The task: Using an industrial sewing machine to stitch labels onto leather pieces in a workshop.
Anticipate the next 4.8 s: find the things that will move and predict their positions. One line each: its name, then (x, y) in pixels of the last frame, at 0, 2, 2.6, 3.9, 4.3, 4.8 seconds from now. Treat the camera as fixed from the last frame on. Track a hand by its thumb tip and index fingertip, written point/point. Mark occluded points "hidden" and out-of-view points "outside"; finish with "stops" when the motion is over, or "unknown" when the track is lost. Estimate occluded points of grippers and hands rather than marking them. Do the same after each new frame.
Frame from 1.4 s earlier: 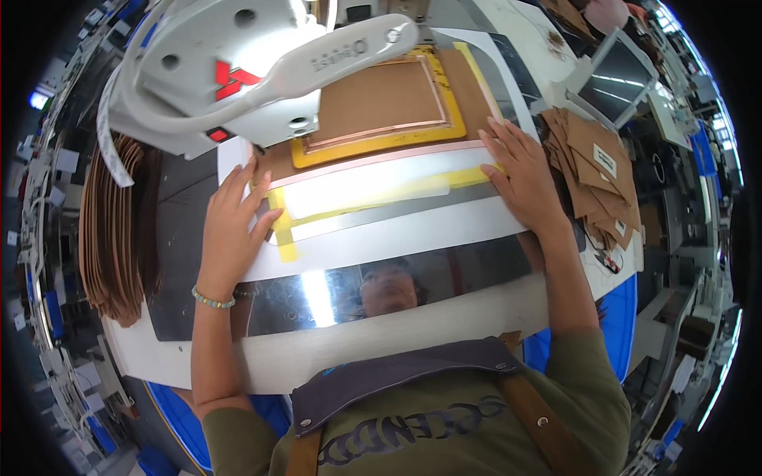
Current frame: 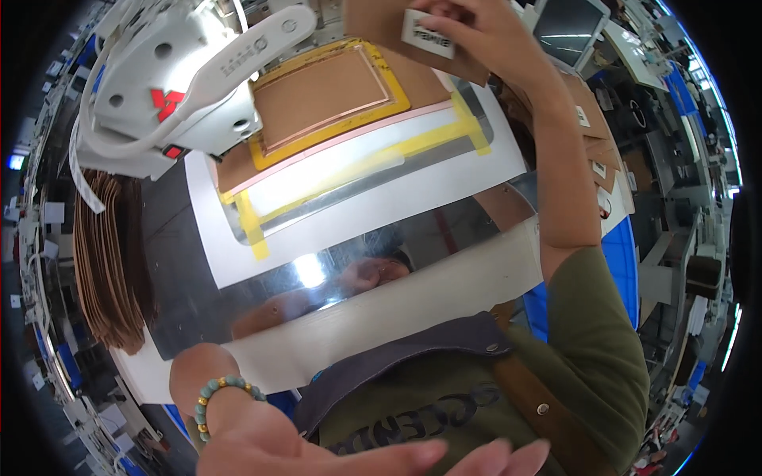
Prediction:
brown leather piece with white label: (417, 32) (282, 117) (274, 114) (304, 159) (318, 161) (343, 140)
left hand: (541, 468)/(526, 434) (253, 120)/(260, 102) (232, 140)/(238, 118) (217, 167)/(217, 156) (222, 195)/(229, 180) (288, 200)/(299, 165)
right hand: (427, 23)/(426, 18) (298, 136)/(276, 145) (294, 131)/(276, 140) (294, 138)/(276, 142) (314, 145)/(299, 146) (411, 131)/(388, 111)

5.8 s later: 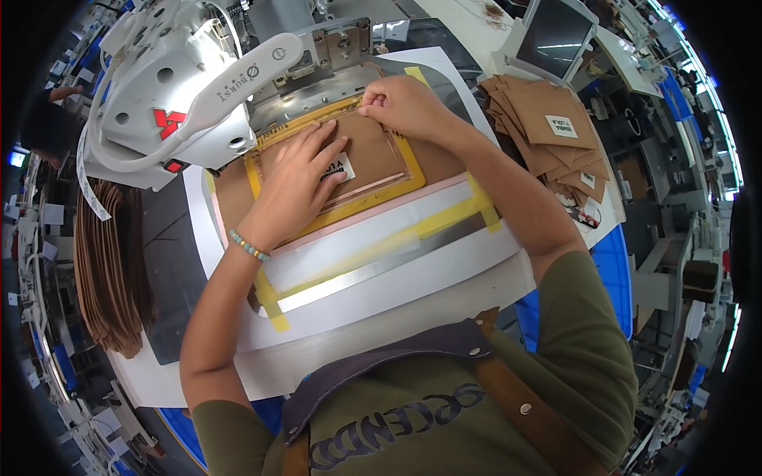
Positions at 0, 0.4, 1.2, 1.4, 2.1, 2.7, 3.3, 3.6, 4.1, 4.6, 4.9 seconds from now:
brown leather piece with white label: (339, 152) (347, 154) (350, 157) (359, 155) (359, 157) (356, 152) (332, 153) (308, 157) (316, 153) (340, 159) (342, 149)
left hand: (337, 177)/(344, 139) (344, 171)/(349, 134) (351, 164)/(351, 133) (358, 165)/(359, 130) (363, 166)/(359, 127) (360, 171)/(356, 131) (330, 146)/(332, 128) (297, 132)/(309, 118) (298, 124)/(304, 112) (324, 130)/(313, 102) (326, 125)/(318, 119)
right hand: (359, 112)/(374, 111) (359, 114)/(378, 112) (361, 111)/(382, 113) (360, 111)/(384, 111) (395, 155)/(375, 128) (406, 112)/(393, 86) (369, 101)/(358, 82) (333, 117)/(322, 89) (315, 115)/(307, 92) (333, 113)/(322, 101) (349, 107)/(341, 97)

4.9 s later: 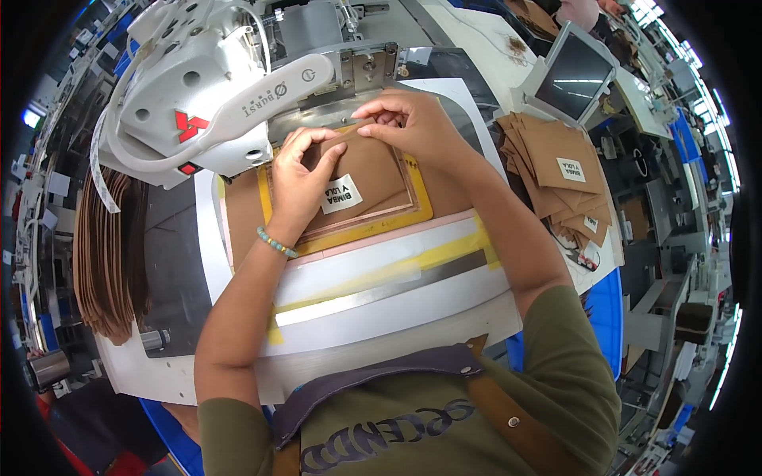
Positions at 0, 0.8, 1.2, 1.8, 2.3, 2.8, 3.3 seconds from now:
brown leather piece with white label: (351, 176) (376, 167) (380, 167) (377, 171) (351, 177) (365, 183) (361, 184)
left hand: (337, 150)/(330, 142) (373, 127)/(368, 127) (373, 126)/(367, 128) (374, 134)/(372, 131) (345, 161)/(345, 139) (366, 199)/(367, 162) (354, 179)/(355, 152)
right hand: (362, 135)/(355, 123) (389, 116)/(386, 113) (391, 116)/(390, 115) (393, 120)/(399, 122) (380, 135)/(385, 137) (381, 144)/(392, 143) (382, 145)/(389, 137)

